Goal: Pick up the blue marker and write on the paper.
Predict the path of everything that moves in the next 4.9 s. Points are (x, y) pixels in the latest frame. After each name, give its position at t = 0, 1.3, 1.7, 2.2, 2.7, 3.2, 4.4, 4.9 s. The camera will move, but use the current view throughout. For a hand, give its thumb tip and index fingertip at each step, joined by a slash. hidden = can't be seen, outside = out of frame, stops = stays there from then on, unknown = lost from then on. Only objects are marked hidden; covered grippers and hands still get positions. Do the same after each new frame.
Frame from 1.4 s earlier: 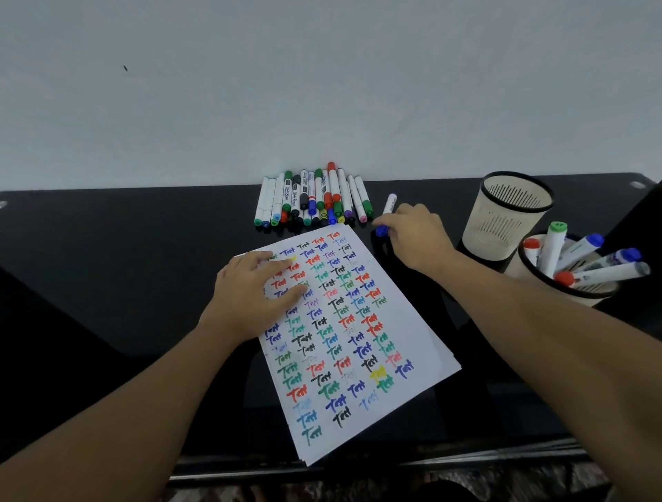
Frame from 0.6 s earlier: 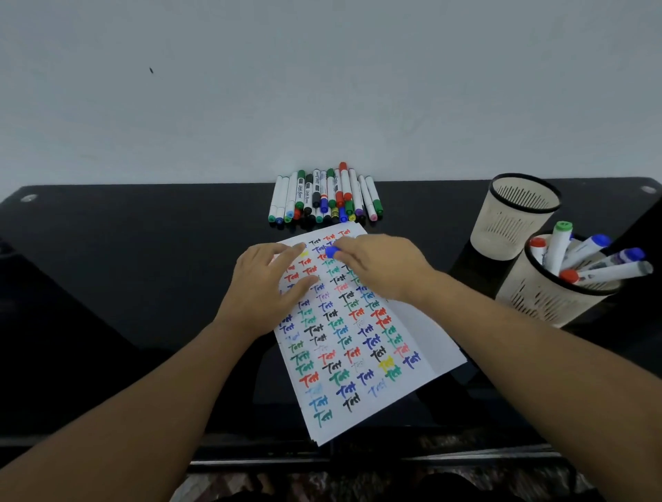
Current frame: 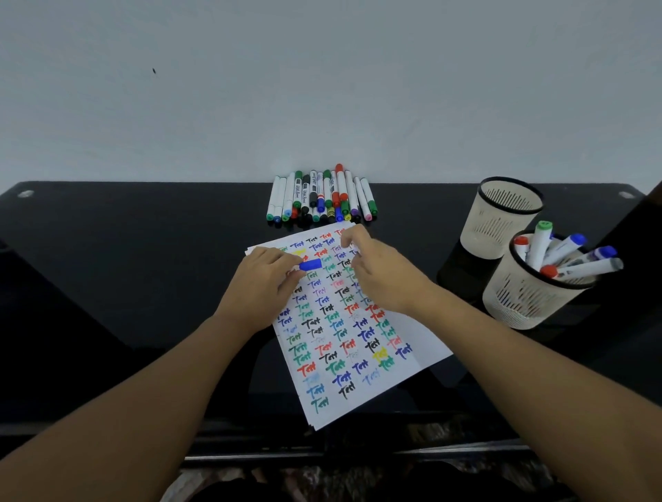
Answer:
blue marker: hidden (436, 292) (428, 293) (426, 293) (429, 292) (428, 292) (408, 281) (380, 271)
left hand: (300, 273)/(299, 260) (321, 328)/(306, 279) (322, 329)/(306, 280) (322, 329)/(307, 280) (322, 327)/(307, 280) (321, 329)/(306, 280) (310, 284)/(294, 263) (309, 262)/(315, 250)
right hand: (356, 259)/(343, 252) (411, 288)/(409, 296) (402, 291)/(402, 303) (401, 291)/(402, 297) (407, 289)/(408, 298) (408, 289)/(408, 295) (416, 302)/(395, 257) (371, 272)/(375, 244)

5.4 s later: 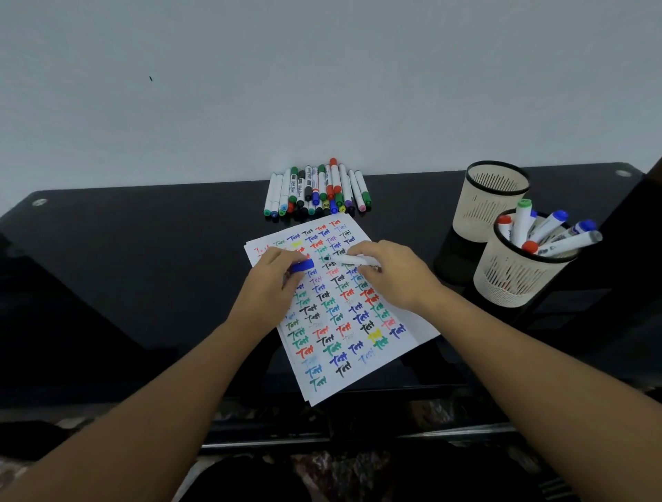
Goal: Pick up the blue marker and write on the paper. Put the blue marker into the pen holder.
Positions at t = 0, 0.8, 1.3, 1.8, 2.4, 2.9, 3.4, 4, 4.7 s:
blue marker: (358, 261) (339, 266) (335, 267) (341, 254) (373, 251) (399, 237) (481, 206) (564, 216) hidden
blue marker cap: (302, 266) (306, 267) (309, 270) (326, 245) (364, 223) (396, 271) (458, 233) (553, 251) hidden
left hand: (300, 272)/(304, 256) (300, 272)/(305, 258) (307, 274)/(304, 253) (318, 275)/(297, 234) (320, 281)/(303, 256) (342, 298)/(330, 261) (344, 312)/(335, 269) stops
right hand: (359, 264)/(346, 251) (345, 267)/(332, 256) (331, 266)/(320, 247) (340, 255)/(319, 218) (370, 245)/(346, 241) (389, 235)/(388, 252) (469, 211)/(476, 220) (552, 207)/(584, 224) (525, 200)/(534, 199)

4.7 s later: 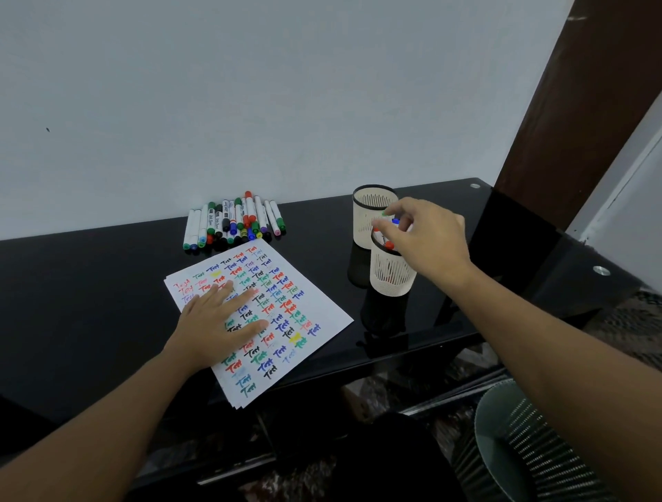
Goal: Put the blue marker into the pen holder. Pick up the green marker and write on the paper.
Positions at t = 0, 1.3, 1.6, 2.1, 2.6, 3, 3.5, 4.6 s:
green marker: (277, 215) (275, 212) (276, 211) (303, 223) (259, 236) (235, 279) (241, 282) (312, 259)
green marker cap: (281, 225) (282, 222) (284, 221) (295, 238) (249, 238) (223, 278) (223, 282) (211, 280)
left hand: (262, 321)/(253, 287) (223, 295)/(211, 278) (223, 294)/(211, 277) (223, 294)/(210, 276) (221, 292)/(205, 270) (214, 289)/(210, 269) (210, 291)/(212, 274) (230, 325)/(225, 291)
right hand: (378, 212)/(388, 211) (285, 234)/(283, 228) (285, 234)/(282, 225) (304, 241)/(289, 227) (252, 239)/(252, 233) (222, 276)/(230, 276) (221, 285)/(237, 280) (296, 264)/(291, 271)

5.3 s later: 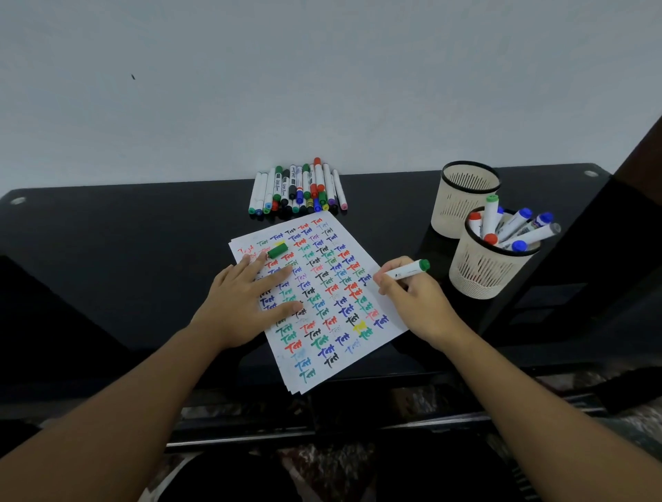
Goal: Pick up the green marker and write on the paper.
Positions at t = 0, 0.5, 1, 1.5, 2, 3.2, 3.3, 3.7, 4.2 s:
green marker: (403, 272) (404, 272) (407, 272) (406, 272) (408, 273) (346, 250) (342, 248) (330, 250) (319, 259)
green marker cap: (277, 250) (277, 250) (277, 250) (277, 250) (277, 250) (276, 252) (276, 250) (288, 250) (300, 259)
left hand: (296, 304)/(290, 266) (296, 304)/(290, 266) (297, 303)/(289, 266) (296, 303)/(289, 266) (297, 304)/(289, 266) (280, 252)/(277, 246) (278, 252)/(278, 244) (285, 254)/(290, 243) (299, 264)/(291, 222)
right hand: (378, 273)/(380, 281) (380, 272)/(382, 278) (384, 273)/(385, 279) (384, 272)/(386, 277) (386, 271)/(390, 279) (341, 254)/(341, 237) (340, 250)/(336, 238) (333, 250)/(324, 237) (314, 258)/(306, 229)

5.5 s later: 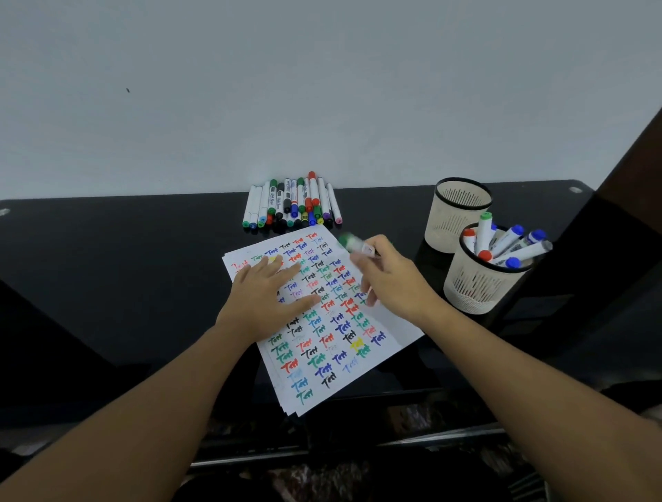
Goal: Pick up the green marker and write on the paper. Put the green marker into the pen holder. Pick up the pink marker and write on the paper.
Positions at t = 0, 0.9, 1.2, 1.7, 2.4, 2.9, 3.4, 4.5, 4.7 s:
green marker: (363, 248) (534, 211) (519, 230) (498, 239) (489, 243) stops
green marker cap: (345, 240) (503, 245) (503, 260) hidden hidden hidden hidden hidden hidden
pink marker: (334, 204) (334, 204) (334, 204) (334, 204) (334, 204) (334, 204) (332, 201) (354, 221) (350, 229)
left hand: (316, 296)/(299, 261) (315, 301)/(296, 266) (315, 300)/(295, 265) (315, 298)/(296, 264) (302, 289)/(290, 260) (283, 279)/(271, 257) stops
right hand: (352, 254)/(358, 260) (519, 213)/(532, 223) (507, 219)/(529, 240) (498, 232)/(503, 248) (381, 227)/(374, 216) (340, 239)/(332, 223) (338, 224)/(332, 217) (348, 226)/(344, 218) (352, 231)/(349, 215)

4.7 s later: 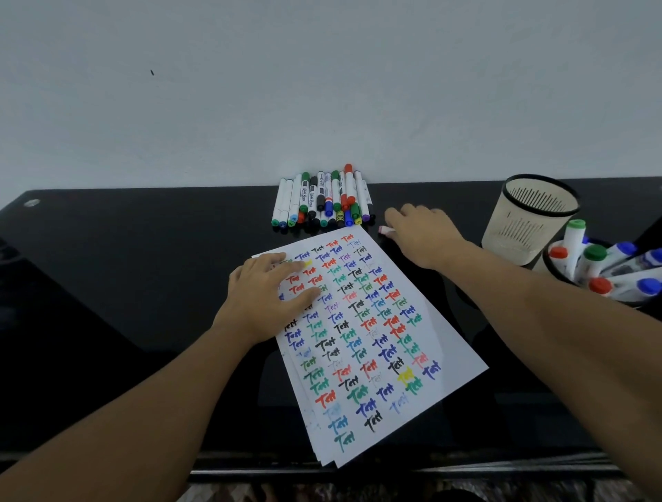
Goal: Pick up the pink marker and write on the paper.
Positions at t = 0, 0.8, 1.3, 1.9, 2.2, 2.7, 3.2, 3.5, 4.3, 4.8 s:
pink marker: (391, 231) (324, 275) (383, 272) (463, 275) (479, 308) (484, 331) (481, 321) (477, 321) (481, 320) (484, 319)
pink marker cap: (384, 230) (311, 273) (309, 277) (311, 283) stops
left hand: (315, 288)/(303, 260) (308, 286)/(306, 254) (303, 286)/(301, 271) (334, 348)/(325, 292) (332, 341)/(321, 298) stops
right hand: (394, 234)/(391, 216) (323, 273)/(320, 260) (378, 268)/(358, 277) (449, 278)/(431, 284) (450, 303)/(443, 308) (437, 327)/(438, 322) (439, 324)/(438, 330) (433, 325)/(435, 331) (441, 323)/(440, 328) (446, 321)/(447, 328)

